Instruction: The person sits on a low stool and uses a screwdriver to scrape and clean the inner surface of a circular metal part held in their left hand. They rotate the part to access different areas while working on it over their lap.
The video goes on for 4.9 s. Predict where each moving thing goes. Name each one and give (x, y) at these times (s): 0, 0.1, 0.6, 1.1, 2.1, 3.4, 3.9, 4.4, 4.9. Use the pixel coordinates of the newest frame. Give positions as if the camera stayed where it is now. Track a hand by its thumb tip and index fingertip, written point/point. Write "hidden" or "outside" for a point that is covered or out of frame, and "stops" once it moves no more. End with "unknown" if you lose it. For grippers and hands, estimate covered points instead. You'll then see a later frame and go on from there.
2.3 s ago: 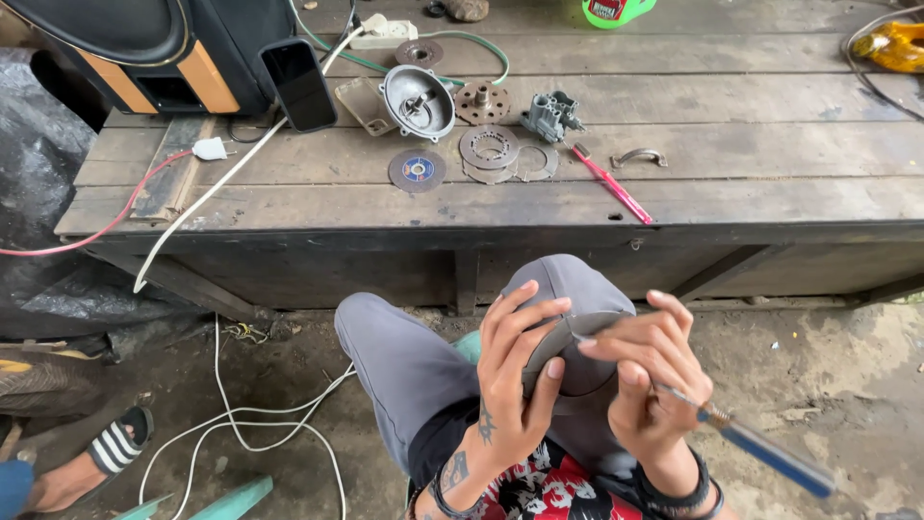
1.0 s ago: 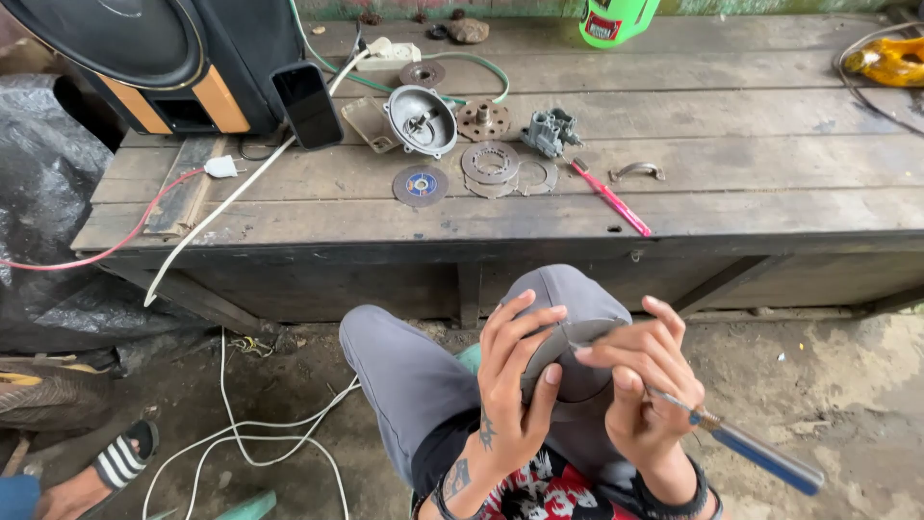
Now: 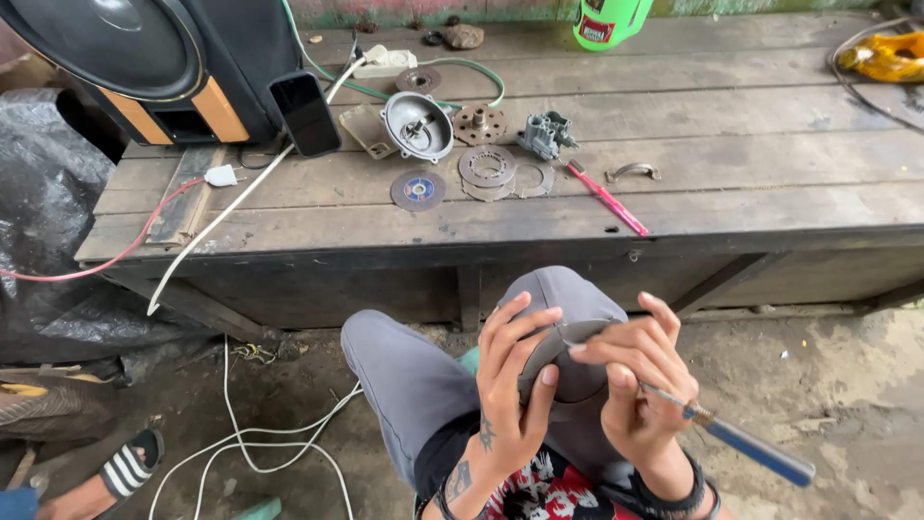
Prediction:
grey metal ring plate: (572, 361) (573, 363) (574, 361) (575, 362) (573, 361) (555, 387) (563, 379) (569, 368) (566, 365)
blue-handled screwdriver: (689, 410) (687, 406) (688, 416) (684, 403) (686, 408) (697, 439) (709, 432) (697, 432) (687, 426)
left hand: (547, 365)/(560, 335) (549, 364)/(562, 335) (547, 364)/(560, 335) (549, 366)/(562, 334) (550, 365)/(563, 334) (533, 375)/(541, 353) (549, 375)/(556, 340) (545, 371)/(575, 345) (540, 369)/(567, 341)
right hand: (624, 363)/(575, 354) (623, 360)/(574, 350) (626, 368)/(577, 358) (623, 358)/(573, 345) (623, 363)/(575, 349) (638, 399)/(587, 384) (650, 400)/(594, 370) (635, 391)/(585, 374) (624, 380)/(576, 364)

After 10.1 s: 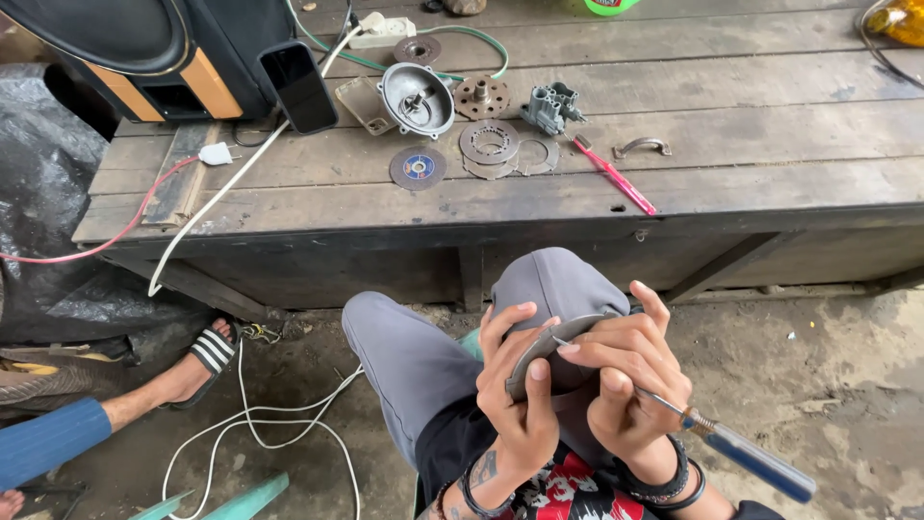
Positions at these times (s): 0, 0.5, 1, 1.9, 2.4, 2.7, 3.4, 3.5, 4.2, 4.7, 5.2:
grey metal ring plate: (563, 357) (562, 356) (557, 374) (571, 367) (573, 363) (573, 364) (571, 363) (573, 364) (572, 364) (562, 378) (567, 380)
blue-handled screwdriver: (684, 416) (684, 421) (721, 424) (721, 416) (708, 416) (708, 414) (708, 413) (705, 415) (707, 409) (725, 422) (714, 415)
left hand: (535, 360)/(562, 334) (533, 358)/(560, 330) (515, 390)/(519, 346) (548, 368)/(568, 331) (545, 361)/(563, 326) (545, 363)/(564, 330) (544, 361)/(562, 328) (544, 362)/(562, 329) (547, 362)/(563, 329) (521, 378)/(535, 345) (553, 388)/(526, 341)
right hand: (619, 371)/(567, 354) (619, 372)/(568, 358) (647, 386)/(615, 363) (655, 377)/(607, 356) (633, 364)/(592, 349) (635, 359)/(591, 341) (631, 360)/(590, 345) (630, 364)/(589, 344) (630, 356)/(588, 337) (678, 382)/(638, 355) (641, 370)/(601, 358)

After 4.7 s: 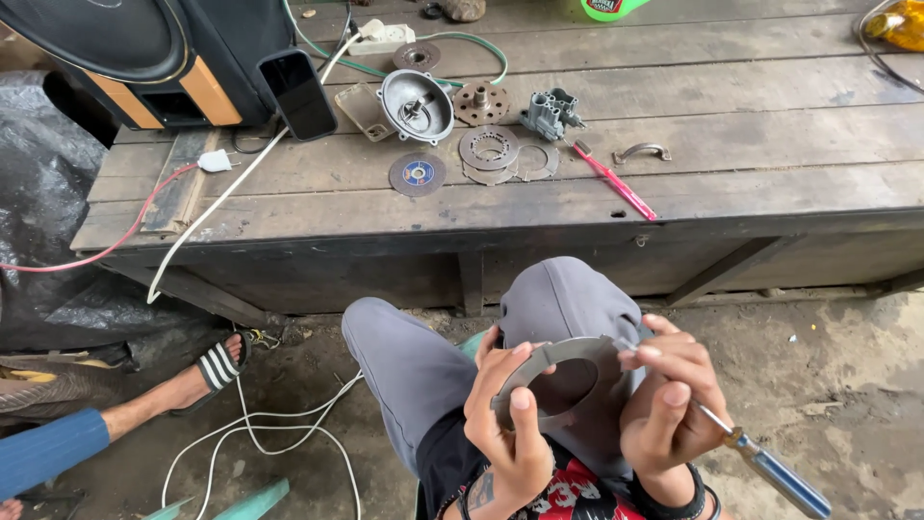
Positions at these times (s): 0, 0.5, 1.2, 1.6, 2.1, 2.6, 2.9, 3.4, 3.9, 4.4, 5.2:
grey metal ring plate: (560, 386) (565, 388) (569, 383) (569, 384) (571, 384) (571, 383) (572, 380) (522, 386) (530, 367) (516, 374) (536, 388)
blue-handled screwdriver: (726, 430) (715, 424) (713, 432) (719, 431) (722, 416) (717, 424) (708, 404) (676, 450) (638, 432) (632, 422) (700, 429)
left hand: (519, 387)/(533, 352) (552, 397)/(523, 348) (539, 376)/(546, 336) (541, 376)/(547, 340) (542, 377)/(545, 340) (542, 374)/(546, 342) (547, 379)/(554, 349) (481, 410)/(446, 371) (503, 365)/(511, 308) (490, 360)/(516, 328) (512, 371)/(535, 337)
right hand: (678, 390)/(637, 362) (641, 378)/(600, 365) (639, 377)/(598, 364) (640, 376)/(601, 361) (641, 364)/(600, 351) (639, 370)/(597, 356) (634, 355)/(596, 342) (623, 395)/(593, 369) (600, 369)/(596, 369) (584, 358)/(585, 360) (614, 380)/(603, 379)

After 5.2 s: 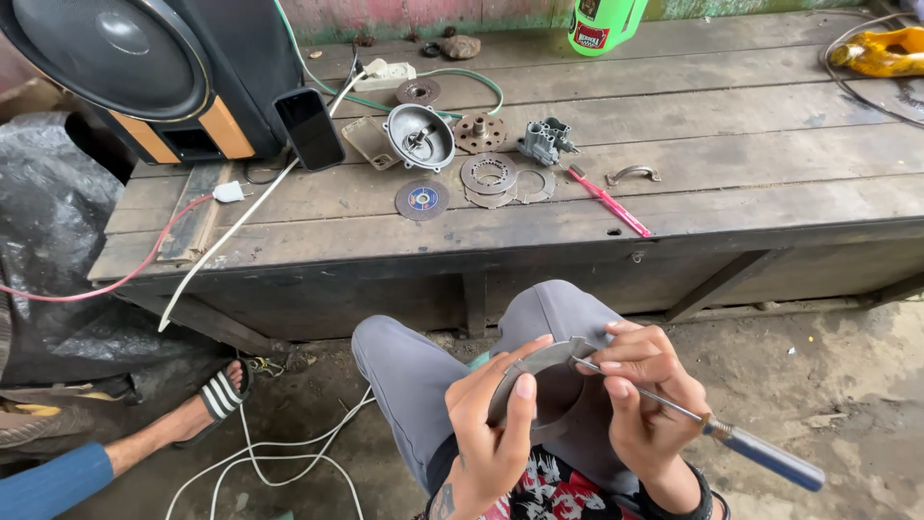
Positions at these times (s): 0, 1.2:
blue-handled screwdriver: (702, 420) (699, 451)
left hand: (527, 374)/(547, 344) (537, 390)/(543, 357)
right hand: (621, 380)/(611, 381) (599, 376)/(617, 389)

